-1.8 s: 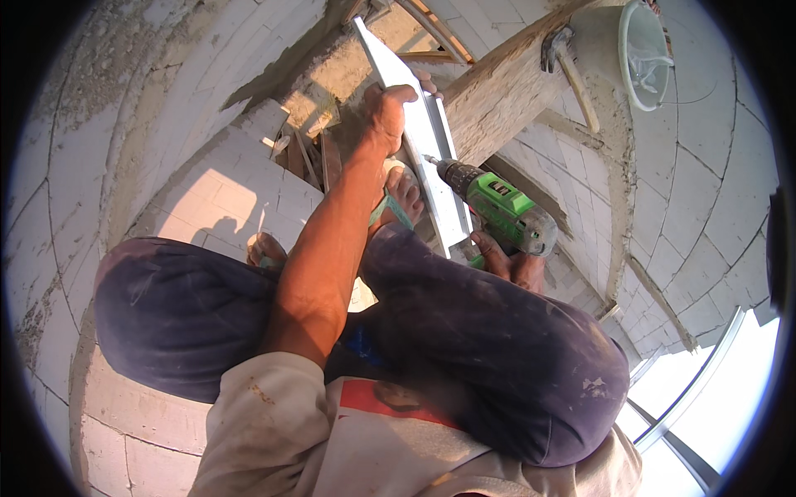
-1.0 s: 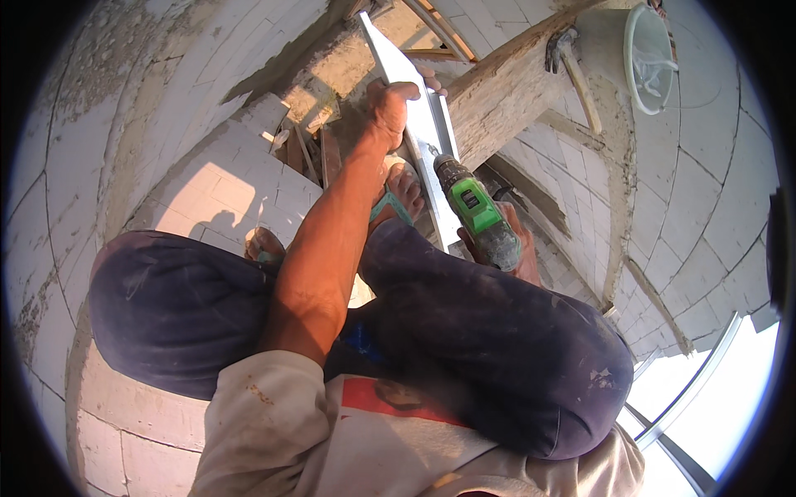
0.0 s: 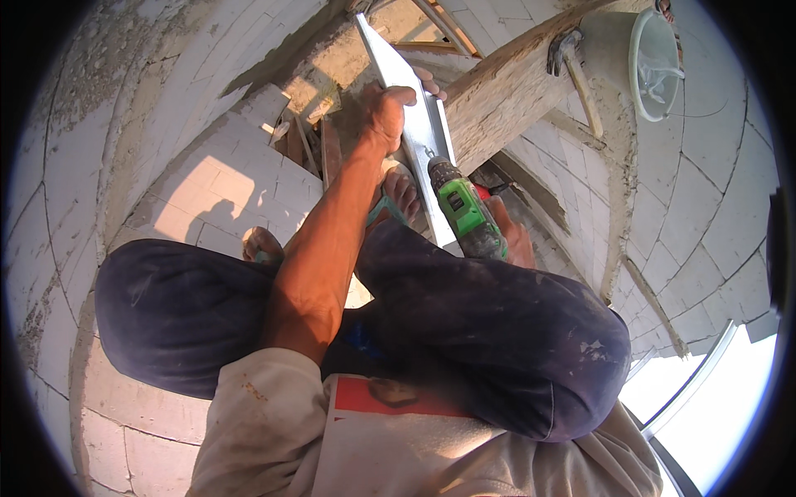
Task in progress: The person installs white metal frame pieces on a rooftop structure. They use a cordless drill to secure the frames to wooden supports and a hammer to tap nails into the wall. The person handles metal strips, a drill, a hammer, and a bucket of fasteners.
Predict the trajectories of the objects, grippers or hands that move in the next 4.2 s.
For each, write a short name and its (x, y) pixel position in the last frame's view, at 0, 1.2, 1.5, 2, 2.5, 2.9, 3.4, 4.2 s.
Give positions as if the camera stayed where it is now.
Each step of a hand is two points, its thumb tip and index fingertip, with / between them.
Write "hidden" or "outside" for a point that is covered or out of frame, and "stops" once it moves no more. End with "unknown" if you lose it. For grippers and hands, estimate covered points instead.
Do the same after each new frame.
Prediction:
green cordless drill: (466, 211) (466, 204) (467, 208) (470, 212) (485, 210) (490, 212) (494, 213) (480, 210)
right hand: (465, 238)/(483, 207) (465, 232)/(479, 202) (459, 231)/(479, 208) (457, 232)/(463, 211) (455, 230)/(467, 209) (460, 240)/(469, 214) (466, 237)/(472, 212) (459, 233)/(466, 211)

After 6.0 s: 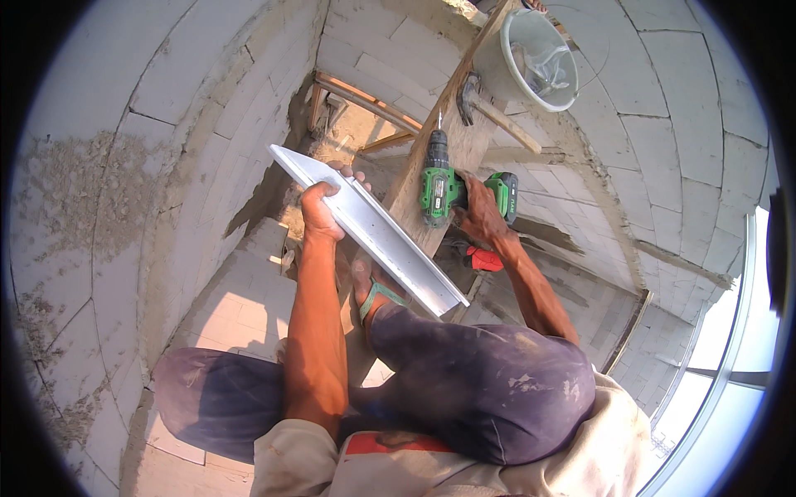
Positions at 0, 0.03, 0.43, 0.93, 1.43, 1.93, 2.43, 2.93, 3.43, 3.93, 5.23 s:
silver metal channel piece: (371, 226) (370, 224) (367, 213) (368, 206) (361, 192) (346, 203) (324, 206) (333, 201) (328, 201) (331, 195) (334, 191)
left hand: (333, 189)/(340, 164) (332, 188)/(339, 164) (324, 175)/(333, 145) (326, 167)/(333, 138) (315, 147)/(316, 113) (284, 143)/(277, 105) (259, 155)/(254, 120) (275, 152)/(269, 121) (268, 154)/(266, 122) (271, 147)/(270, 116) (271, 143)/(270, 107)
right hand: (458, 210)/(462, 171) (456, 208)/(460, 169) (451, 201)/(453, 162) (452, 201)/(454, 163) (451, 206)/(458, 168) (529, 72)/(529, 68) (487, 54)/(487, 51) (485, 58)/(485, 55) (496, 53)/(496, 47) (530, 36)/(520, 39) (543, 65)/(540, 54)

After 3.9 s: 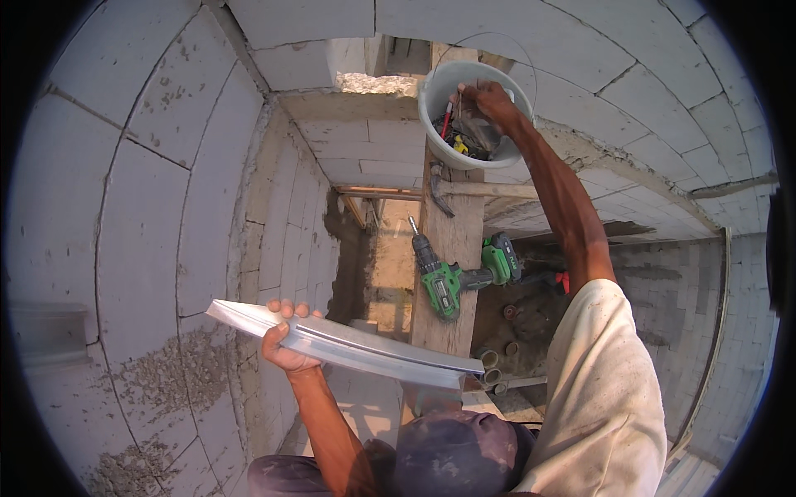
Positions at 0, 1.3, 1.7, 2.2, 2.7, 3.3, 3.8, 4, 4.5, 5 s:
silver metal channel piece: (342, 347) (337, 349) (341, 347) (331, 350) (326, 352) (322, 355) (310, 357) (279, 366) (193, 421) outside
claw hammer with wooden handle: (470, 189) (470, 189) (470, 189) (470, 189) (470, 189) (470, 189) (478, 188) (477, 185) (471, 193) (284, 348)
left hand: (284, 329)/(275, 306) (279, 333)/(267, 307) (282, 330)/(272, 304) (273, 336)/(261, 312) (265, 341)/(250, 314) (265, 344)/(249, 314) (255, 348)/(240, 314) (237, 363)/(223, 326) (190, 418)/(170, 375) outside
right hand: (461, 87)/(457, 94) (490, 108)/(485, 95) (475, 112)/(469, 104) (459, 120)/(460, 113) (466, 231)/(466, 218) (466, 233)/(455, 223) (476, 197)/(474, 186) (473, 190)/(473, 179) (468, 201)/(479, 183) (304, 406)/(267, 368)

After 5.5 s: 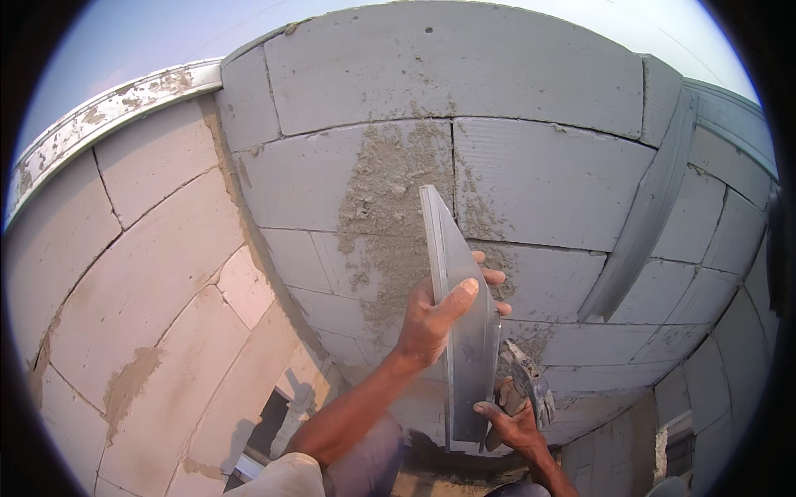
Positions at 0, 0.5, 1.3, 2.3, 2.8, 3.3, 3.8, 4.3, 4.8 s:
silver metal channel piece: (463, 317) (468, 260) (423, 232) (338, 181) (314, 184) (246, 160) (241, 150) stops
claw hammer with wooden handle: (517, 391) (515, 368) (574, 491) hidden (662, 452) (596, 459) (583, 432) (542, 374) (418, 289)
left hand: (471, 293)/(475, 265) (499, 351)/(446, 293) (444, 292)/(400, 250) (358, 211)/(322, 194) (343, 216)/(298, 199) (268, 181)/(221, 167) (262, 160)/(221, 149) (261, 164)/(220, 148) (266, 155)/(223, 140)
right hand: (474, 408)/(487, 395) (479, 376)/(501, 356) (561, 479)/(576, 474) unknown

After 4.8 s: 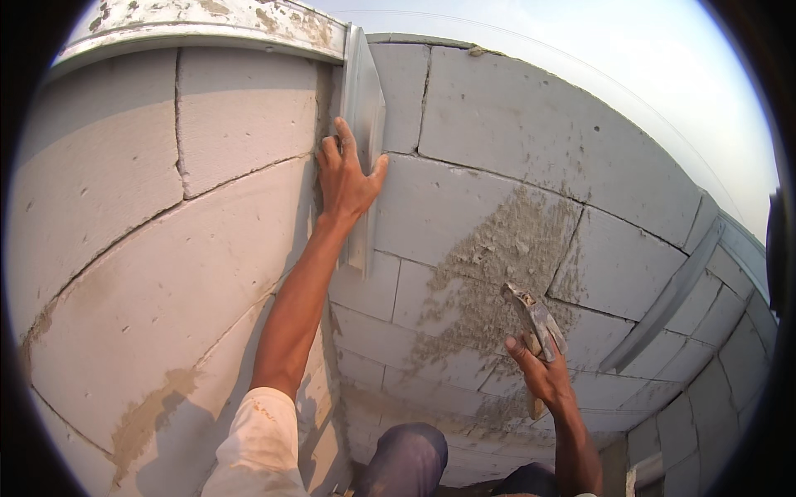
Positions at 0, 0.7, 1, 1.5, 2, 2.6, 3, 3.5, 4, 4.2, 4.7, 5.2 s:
silver metal channel piece: (362, 143) (366, 143) (362, 131) (351, 132) (351, 131) (351, 132) (359, 138) (357, 142) (355, 141) (354, 140) (361, 138) (361, 139)
claw hammer with wooden handle: (537, 338) (439, 165) (431, 152) (371, 141) (362, 157) (364, 158) (405, 123) (404, 136) (407, 145) (405, 144) (495, 318) (531, 387)
small steel nail: hidden hidden hidden hidden hidden hidden (362, 129) (357, 140) (364, 149) (362, 148) (347, 148) (350, 149)
left hand: (382, 161)/(336, 123) (387, 161)/(338, 124) (391, 159)/(337, 129) (383, 156)/(349, 139) (358, 152)/(349, 136) (367, 152)/(357, 136) (358, 148)/(373, 158) (358, 153)/(361, 148) (362, 157)/(355, 143) (363, 149)/(360, 142) (350, 147)/(352, 145) (346, 147)/(347, 146)
right hand: (506, 339)/(516, 338) (399, 132)/(417, 156) (396, 111)/(408, 137) (346, 98)/(355, 120) (333, 121)/(338, 140) (335, 128)/(339, 130) (364, 105)/(373, 103) (360, 121)/(371, 120) (367, 133)/(376, 132) (363, 133)/(375, 132) (463, 289)/(476, 284) (513, 399)/(519, 399)

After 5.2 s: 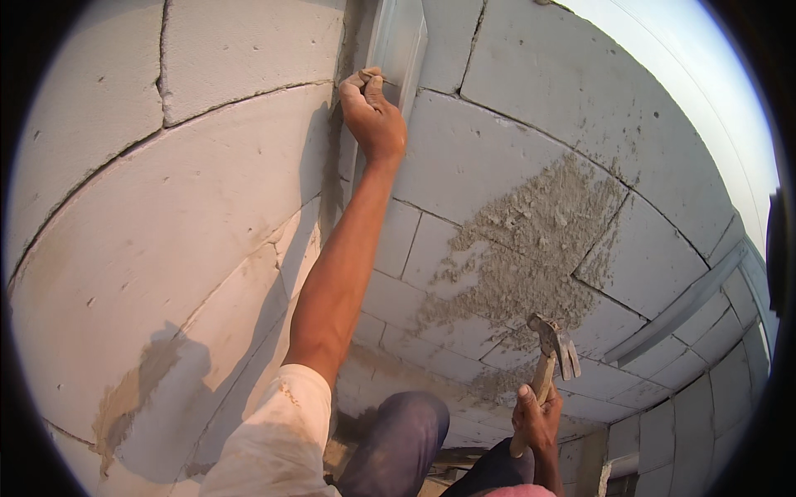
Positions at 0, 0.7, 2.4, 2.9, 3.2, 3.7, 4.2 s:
claw hammer with wooden handle: (544, 370) (534, 283) (422, 56) (415, 63) (414, 69) (407, 65) (450, 65)
left hand: (373, 75)/(374, 74) (374, 75)/(371, 74) (381, 73)/(380, 72) (381, 74)/(381, 74) (384, 75)/(383, 76) (380, 79)/(377, 82) (407, 87)/(379, 76)
right hand: (525, 381)/(528, 381) (536, 288)/(515, 292) (437, 93)/(463, 104) (434, 96)/(463, 105) (438, 103)/(468, 107) (427, 106)/(453, 108) (465, 111)/(487, 118)

